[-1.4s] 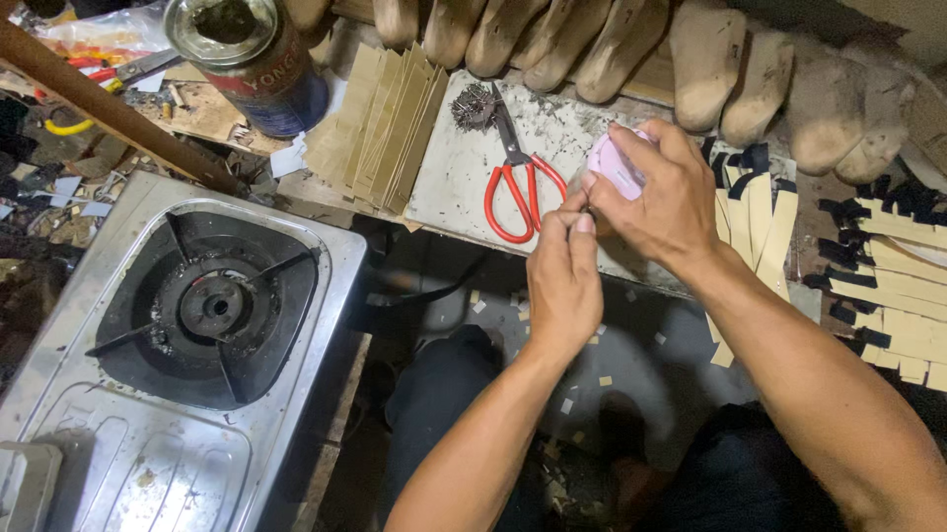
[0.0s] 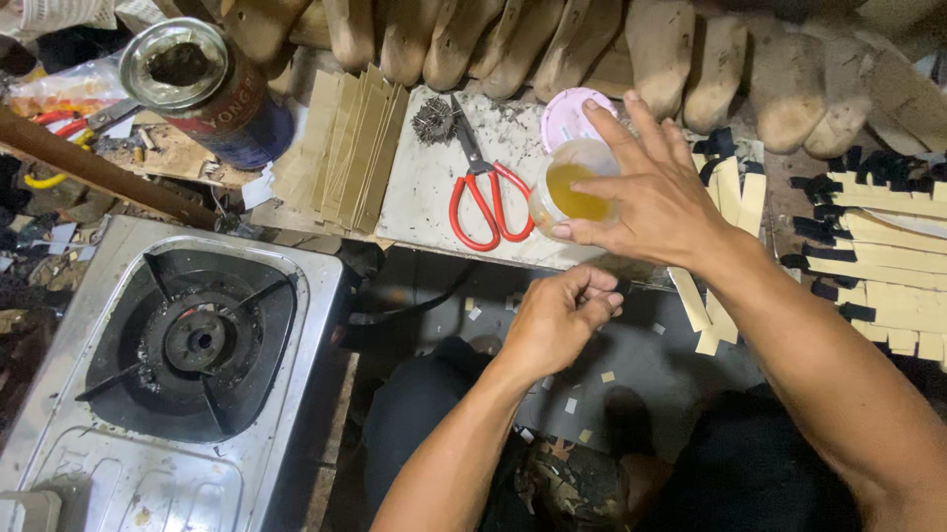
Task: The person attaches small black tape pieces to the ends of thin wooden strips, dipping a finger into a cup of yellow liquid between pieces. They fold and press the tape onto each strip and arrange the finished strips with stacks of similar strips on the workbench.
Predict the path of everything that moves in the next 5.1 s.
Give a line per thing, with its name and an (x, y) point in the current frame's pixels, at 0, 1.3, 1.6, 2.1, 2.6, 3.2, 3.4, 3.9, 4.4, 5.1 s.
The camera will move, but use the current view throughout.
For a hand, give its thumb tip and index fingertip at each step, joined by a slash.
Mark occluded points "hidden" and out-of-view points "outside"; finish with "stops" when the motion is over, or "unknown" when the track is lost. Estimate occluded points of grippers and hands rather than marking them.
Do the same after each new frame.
cream strip with black tip: hidden (681, 363) (726, 375) (669, 378) (667, 375) (661, 372) (676, 372) (674, 361) (737, 237) (737, 237)
cream strip with black tip: (690, 300) (690, 300) (690, 300) (690, 300) (690, 300) (690, 300) (690, 300) (690, 300) (690, 300) (685, 237)
left hand: (604, 298)/(610, 284) (663, 347)/(677, 331) (684, 333)/(706, 341) (676, 345)/(689, 322) (661, 351)/(675, 318) (657, 357)/(676, 318) (660, 348)/(677, 314) (654, 308)/(657, 271) (623, 249)/(616, 223) (637, 268)/(635, 250)
right hand: (567, 243)/(580, 192) (711, 342)/(737, 298) (743, 334)/(765, 294) (748, 334)/(757, 307) (711, 338)/(702, 308) (742, 332)/(727, 306) (705, 344)/(697, 332) (726, 333)/(742, 297) (722, 278)/(780, 218) (672, 287)/(683, 221)

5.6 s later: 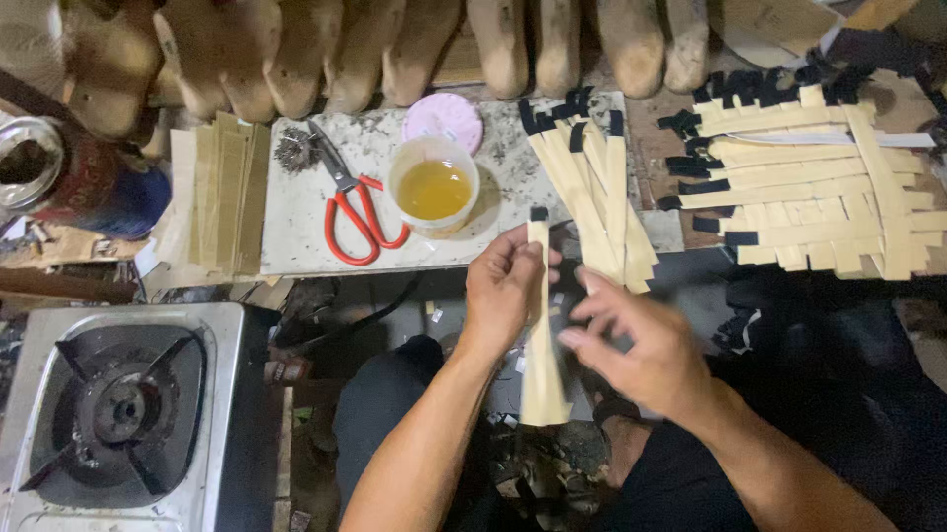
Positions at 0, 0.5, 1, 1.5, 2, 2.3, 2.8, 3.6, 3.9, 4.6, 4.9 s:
cream strip with black tip: (540, 318) (583, 325) (563, 342) (559, 336) (563, 356) (564, 331) (553, 311) (550, 173) (550, 173) hidden hidden
cream strip with black tip: (617, 199) (617, 199) (617, 199) (617, 199) (617, 199) (617, 199) (617, 199) (617, 199) (624, 208) (590, 242) (592, 282)
left hand: (534, 246)/(545, 232) (589, 310)/(605, 304) (586, 306)/(597, 287) (572, 294)/(588, 269) (575, 302)/(595, 266) (578, 291)/(594, 257) (561, 262)/(563, 226) (576, 215)/(578, 180) (579, 224)/(585, 206) (541, 199)/(572, 171) (555, 227)/(572, 198)
right hand: (567, 340)/(572, 276) (648, 267)/(647, 229) (632, 271)/(630, 233) (623, 283)/(593, 254) (617, 275)/(596, 260) (633, 272)/(609, 260) (661, 250)/(646, 217) (616, 198)/(633, 163) (606, 215)/(630, 168) (628, 270)/(633, 208) (623, 288)/(603, 235)

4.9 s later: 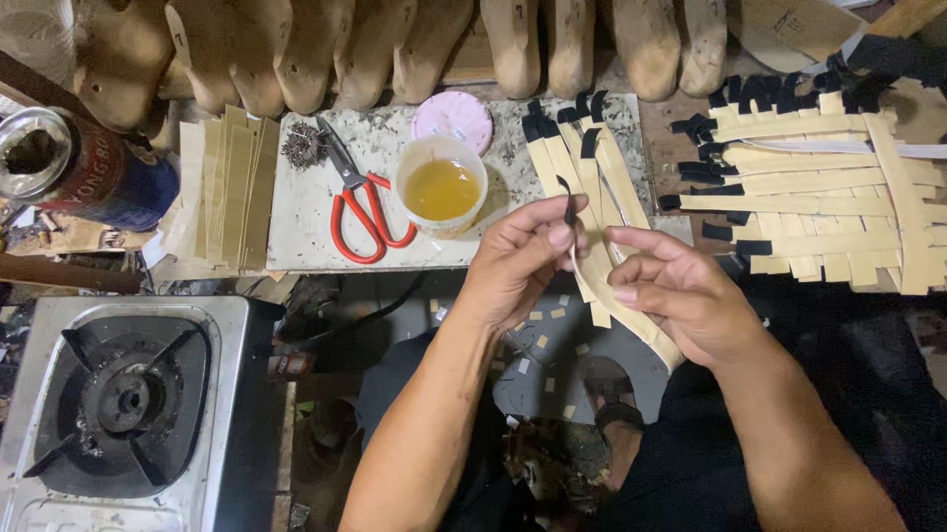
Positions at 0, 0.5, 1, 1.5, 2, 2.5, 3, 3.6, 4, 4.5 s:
cream strip with black tip: (599, 288) (560, 355) (569, 307) (577, 269) (578, 244) (558, 299) (575, 311) (570, 318) (560, 272) (534, 195)
left hand: (564, 230)/(582, 202) (598, 283)/(598, 279) (573, 282)/(575, 265) (585, 277)/(602, 252) (584, 257)/(595, 238) (574, 269)/(587, 246) (584, 281)/(597, 254) (577, 292)/(598, 266) (521, 238)/(528, 210) (524, 228)/(532, 203)
right hand: (630, 293)/(611, 239) (622, 260)/(626, 197) (498, 239)/(495, 190) (461, 247)/(458, 184) (581, 184)/(577, 208) (616, 279)/(604, 245) (625, 290)/(594, 267) (638, 275)/(616, 247) (566, 319)/(584, 249) (621, 196)/(644, 140)

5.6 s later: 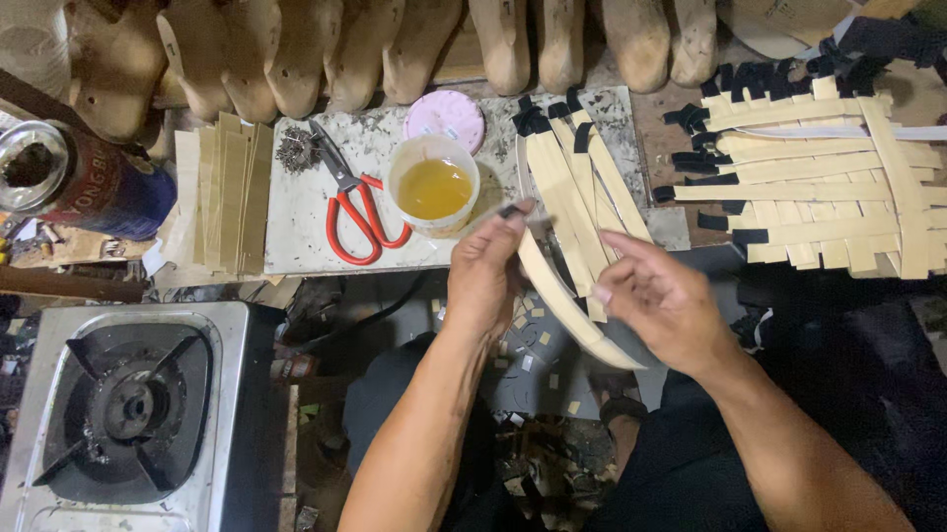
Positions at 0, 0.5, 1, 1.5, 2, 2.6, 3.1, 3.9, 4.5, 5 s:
cream strip with black tip: (562, 303) (585, 321) (559, 319) (551, 327) (548, 325) (552, 323) (552, 325) (557, 223) (574, 206) (574, 206)
cream strip with black tip: (898, 180) (898, 180) (898, 180) (898, 180) (898, 180) (898, 180) (898, 180) (898, 180) (898, 180) (888, 157)
left hand: (517, 218)/(533, 203) (592, 298)/(608, 284) (567, 278)/(586, 253) (564, 286)/(590, 252) (561, 284)/(580, 258) (564, 287)/(585, 255) (557, 287)/(581, 255) (498, 229)/(493, 188) (526, 247)/(527, 218) (549, 257)/(555, 231)
right hand: (598, 292)/(597, 233) (630, 261)/(634, 217) (610, 284)/(586, 259) (602, 267)/(579, 251) (653, 237)/(645, 209) (608, 258)/(595, 248) (594, 274)/(579, 262) (604, 277)/(617, 217) (653, 204)/(673, 164) (889, 215)/(916, 183)

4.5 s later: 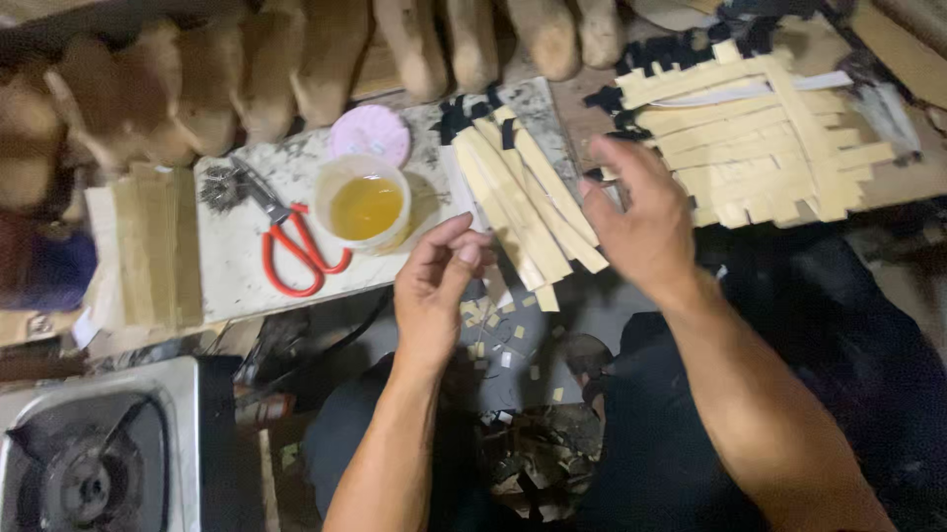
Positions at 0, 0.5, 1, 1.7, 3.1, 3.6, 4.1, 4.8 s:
cream strip with black tip: (808, 130) (795, 109) (783, 87) (544, 370) (538, 260) (532, 244) (504, 309) (511, 318)
left hand: (472, 250)/(469, 220) (496, 255)/(498, 229) (537, 278)/(540, 254) (573, 315)/(586, 302) (531, 274)/(534, 261) (529, 255)/(534, 243) (517, 265)/(527, 250) (527, 282)/(540, 262)
right hand: (588, 188)/(599, 146) (807, 163)/(824, 129) (780, 145)/(807, 107) (586, 270)/(597, 208) (390, 261)/(383, 198) (452, 190)/(461, 192) (554, 270)/(531, 245) (573, 259)/(548, 236)

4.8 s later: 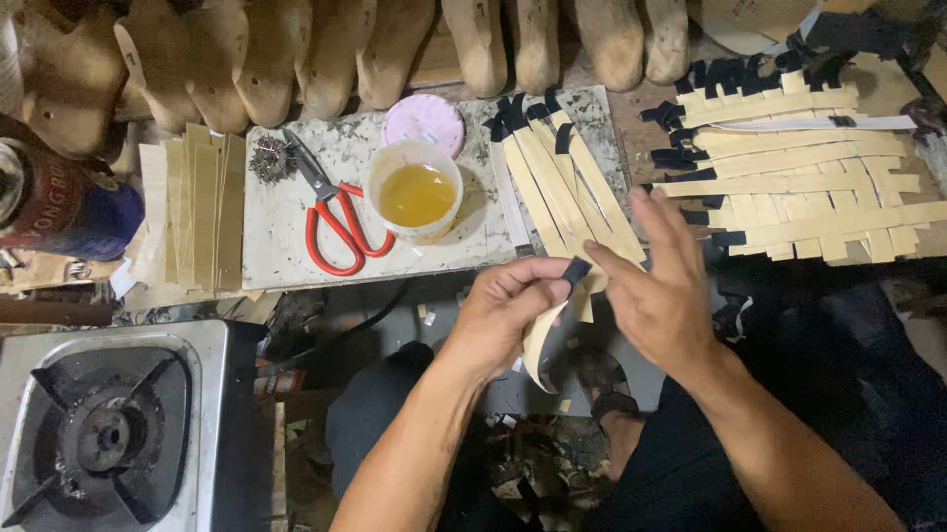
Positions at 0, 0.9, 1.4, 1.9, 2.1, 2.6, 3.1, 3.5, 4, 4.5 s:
cream strip with black tip: (543, 322) (553, 205) hidden hidden hidden hidden hidden hidden hidden hidden
cream strip with black tip: (829, 225) (829, 225) (829, 225) (819, 219) (812, 226) (718, 249) (632, 261) (636, 285) (558, 340) (559, 354)
left hand: (562, 288)/(577, 271) (488, 238)/(493, 208) (501, 248)/(506, 225) (521, 253)/(529, 231) (539, 269)/(548, 248) (588, 307)/(595, 265) (589, 279)/(593, 258) (602, 291)/(573, 275) (564, 284)/(580, 259) (565, 297)/(588, 258)
right hand: (611, 272)/(590, 245) (611, 198)/(652, 126) (840, 207)/(877, 176) (805, 239)/(819, 190) (778, 246)/(796, 193) (706, 262)/(738, 216) (601, 304)/(638, 256) (607, 303)/(651, 250) (620, 292)/(631, 245) (611, 290)/(595, 252)

